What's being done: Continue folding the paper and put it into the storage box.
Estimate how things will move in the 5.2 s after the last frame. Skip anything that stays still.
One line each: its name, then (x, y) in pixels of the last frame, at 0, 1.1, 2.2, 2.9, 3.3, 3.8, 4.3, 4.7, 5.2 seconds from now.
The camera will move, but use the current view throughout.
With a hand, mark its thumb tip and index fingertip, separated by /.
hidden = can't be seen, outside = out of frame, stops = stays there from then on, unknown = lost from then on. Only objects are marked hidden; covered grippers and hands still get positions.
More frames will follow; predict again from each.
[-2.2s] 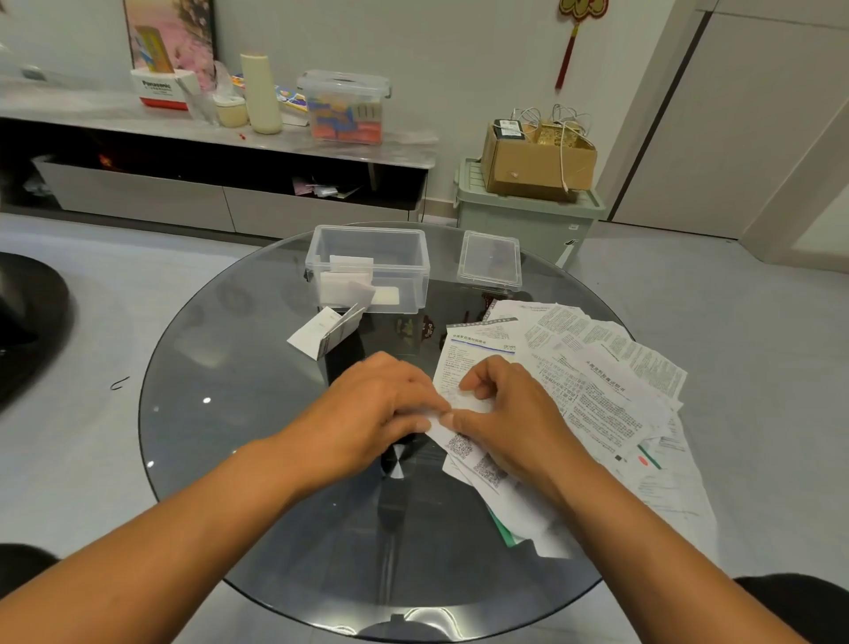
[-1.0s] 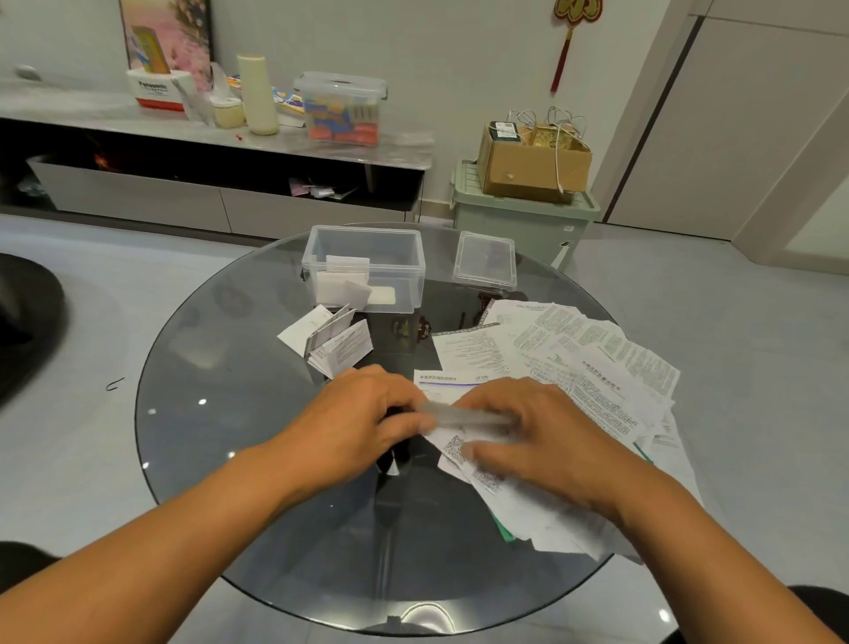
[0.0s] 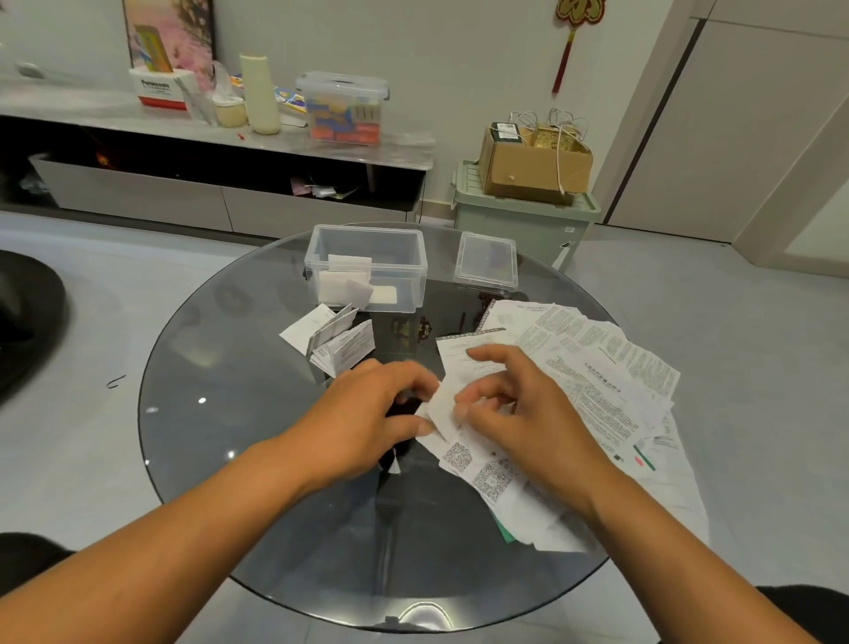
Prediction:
leaflet with blue stripe: (446, 402) (380, 357) (350, 332) stops
white leaflet with dark edge: (467, 353) (489, 389) (460, 397) (459, 404) (467, 405) (429, 412) (420, 388) (400, 376) (374, 360)
leaflet with QR codes: (478, 463) (478, 463) (478, 463) (478, 463) (478, 463) (478, 463) (478, 463) (467, 453) (493, 439)
left hand: (430, 425)/(439, 393) (401, 366)/(377, 338) (446, 423)/(412, 374) (442, 408)/(446, 371) (461, 439)/(451, 409) (449, 442)/(453, 368) (421, 389)/(402, 393) (385, 378)/(393, 366) (429, 473)/(468, 401)
right hand: (460, 408)/(465, 359) (503, 463)/(477, 391) (456, 422)/(489, 340) (478, 395)/(518, 421) (490, 372)/(490, 363) (439, 427)/(441, 412) (460, 393)/(459, 399) (444, 527)/(441, 402) (506, 455)/(471, 406)

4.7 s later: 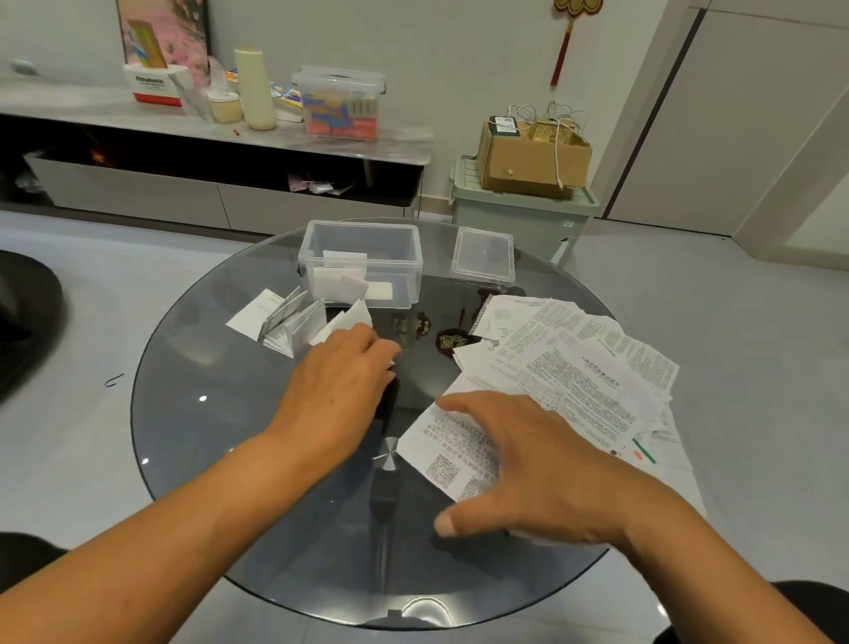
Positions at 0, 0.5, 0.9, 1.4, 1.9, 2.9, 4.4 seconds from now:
white leaflet with dark edge: (397, 372) (371, 354) stops
leaflet with QR codes: (455, 449) (483, 434) (497, 421) (493, 417) (500, 414) (480, 381) (336, 384)
thin white leaflet with dense text: hidden (526, 487) (526, 487) (526, 487) (526, 487) (526, 487) (467, 430)
left hand: (380, 374)/(388, 362) (424, 469)/(462, 396) (460, 422)/(447, 429) (466, 432)/(468, 373) (479, 421)/(462, 428) (459, 399)/(470, 373) (358, 411)/(338, 427)
right hand: (437, 523)/(435, 397) (500, 450)/(465, 401) (506, 436)/(498, 387) (500, 435)/(532, 346) (530, 455)/(497, 370) (497, 370)/(505, 323) (464, 453)/(466, 402)

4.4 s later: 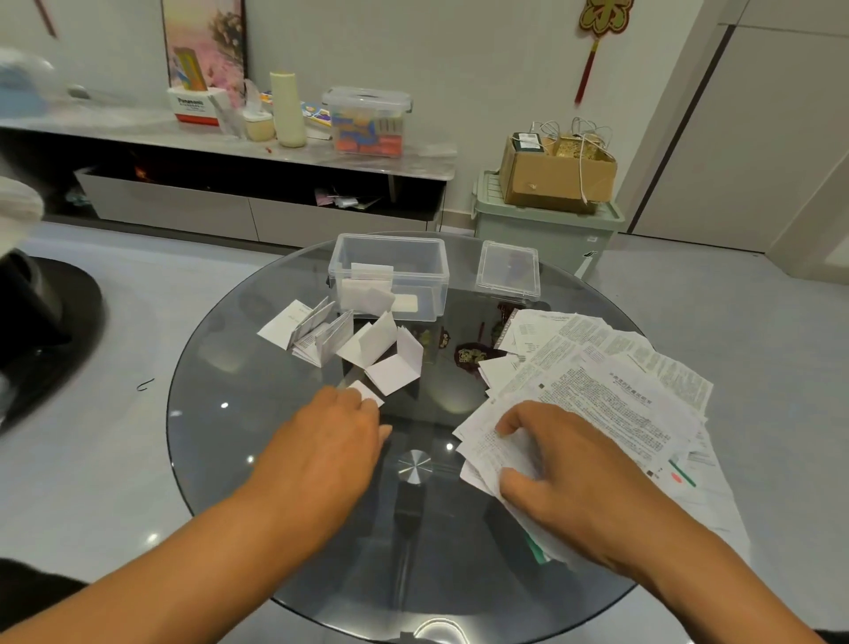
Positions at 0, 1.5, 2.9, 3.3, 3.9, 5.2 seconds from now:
leaflet with QR codes: (365, 394) (348, 376) stops
thin white leaflet with dense text: (501, 445) (523, 425) (488, 435) (498, 424) (491, 438) (476, 430)
left hand: (384, 421)/(363, 437) (486, 443)/(467, 402) (495, 487)/(481, 398) (476, 446)/(464, 447) (480, 429)/(478, 430) (463, 440)/(467, 430)
right hand: (492, 468)/(494, 416) (532, 450)/(538, 410) (510, 448)/(487, 404) (509, 458)/(497, 395) (492, 441)/(487, 427) (480, 454)/(485, 391)

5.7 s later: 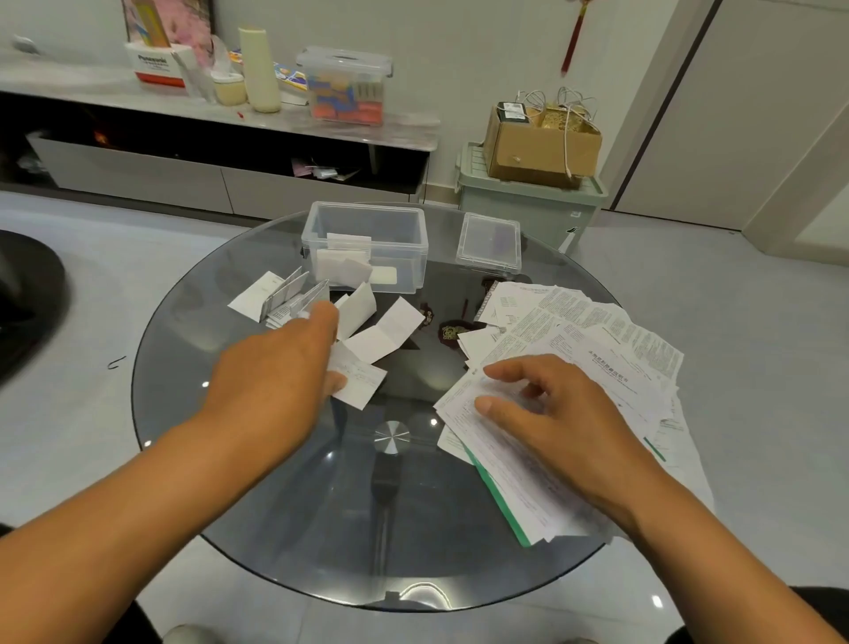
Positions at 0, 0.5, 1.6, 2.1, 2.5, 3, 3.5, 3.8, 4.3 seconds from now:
thin white leaflet with dense text: (354, 376) (337, 342) (345, 353) stops
pale pink printed leaflet: (504, 445) (492, 424) (483, 425) (520, 405) (502, 395) (513, 395) (515, 377) (505, 384) (499, 366)
left hand: (341, 367)/(324, 340) (336, 390)/(374, 366) (447, 418)/(451, 414) (477, 448)/(463, 381) (479, 423)/(453, 303) (484, 417)/(465, 384) (476, 390)/(490, 367) (467, 390)/(482, 338) (476, 404)/(494, 389)
right hand: (480, 395)/(486, 367) (469, 427)/(479, 369) (448, 444)/(465, 409) (555, 426)/(545, 427) (490, 437)/(527, 353) (547, 383)/(581, 389) (514, 410)/(523, 389) (504, 390)/(541, 364) (524, 340)/(532, 305)

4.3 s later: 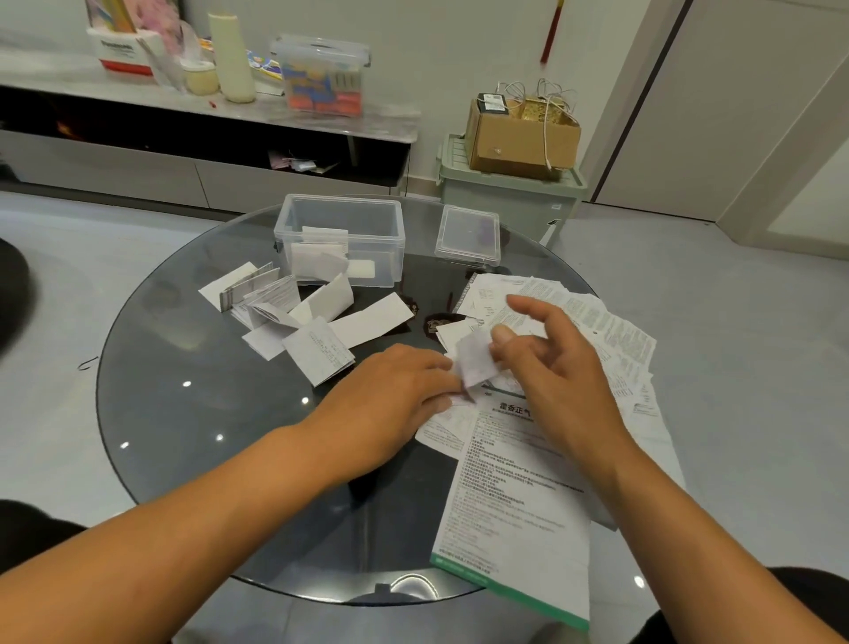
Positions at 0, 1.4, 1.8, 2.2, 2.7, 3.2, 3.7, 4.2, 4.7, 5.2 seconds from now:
pale pink printed leaflet: (475, 359) (407, 387) (407, 373) (395, 360) (376, 339) stops
leaflet with green borders: (517, 494) (517, 494) (517, 494) (517, 494) (513, 488) (450, 452) (444, 389) (471, 365) (468, 366) (425, 367)
left hand: (453, 397)/(472, 382) (428, 414)/(450, 364) (407, 387)/(441, 365) (367, 400)/(420, 352) (474, 466)/(482, 398) (439, 407)/(453, 325) (395, 354)/(399, 334) (431, 374)/(439, 341) (435, 374)/(436, 364) (420, 329)/(444, 345)
right hand: (499, 331)/(508, 297) (424, 396)/(437, 303) (460, 356)/(460, 298) (516, 331)/(505, 308) (511, 436)/(500, 360) (473, 345)/(467, 307) (484, 416)/(495, 302) (491, 365)/(487, 339) (484, 359)/(514, 302) (478, 393)/(425, 371)

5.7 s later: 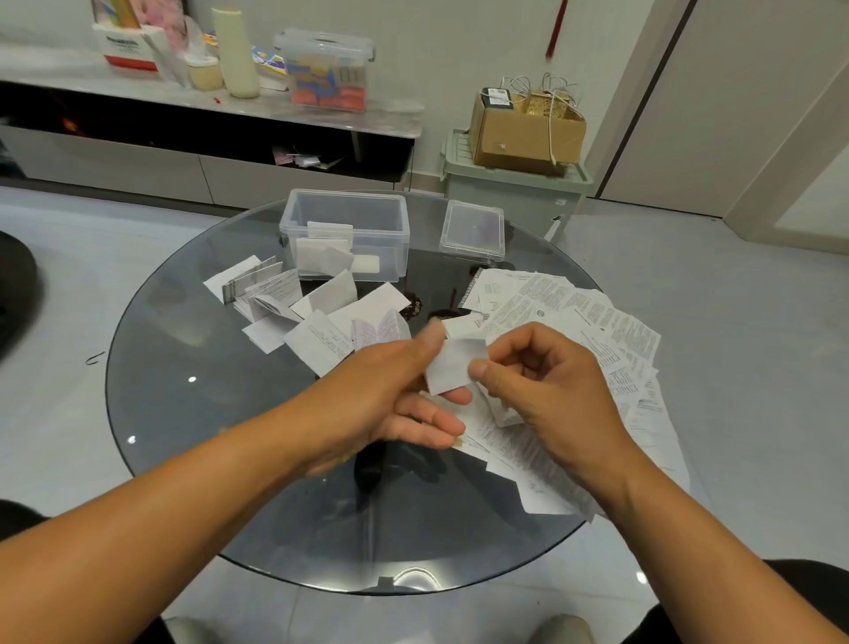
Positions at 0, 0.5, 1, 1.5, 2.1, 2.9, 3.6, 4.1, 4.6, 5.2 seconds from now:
white leaflet with dark edge: (370, 307) (370, 307) (370, 307) (370, 307) (370, 307) (370, 307) (370, 307) (370, 307) (368, 300) (350, 310)
thin white leaflet with dense text: (318, 343) (318, 343) (318, 343) (318, 343) (318, 343) (312, 342) (385, 325) hidden hidden hidden
pale pink printed leaflet: (381, 331) (381, 331) (394, 321) (417, 304) (391, 318) hidden hidden hidden hidden hidden
leaflet with green borders: (456, 365) (477, 370) (467, 330) (448, 316) (419, 316) (408, 315) (400, 314) (419, 299) (433, 315) (418, 321)
left hand: (448, 334)/(468, 370) (418, 333)/(376, 291) (390, 328)/(383, 301) (406, 312)/(417, 315) (402, 344)/(409, 338) (326, 354)/(309, 330) (386, 344)/(417, 334) (384, 329)/(378, 307) (366, 332)/(367, 335) (377, 358)/(381, 327)
right hand: (474, 363)/(487, 355) (473, 366)/(484, 377) (471, 324)/(468, 335) (442, 321)/(447, 319) (414, 327)/(423, 305) (412, 301)/(420, 321) (403, 306)/(397, 312) (432, 293)/(429, 301) (433, 300)/(435, 311) (420, 302)/(410, 306)

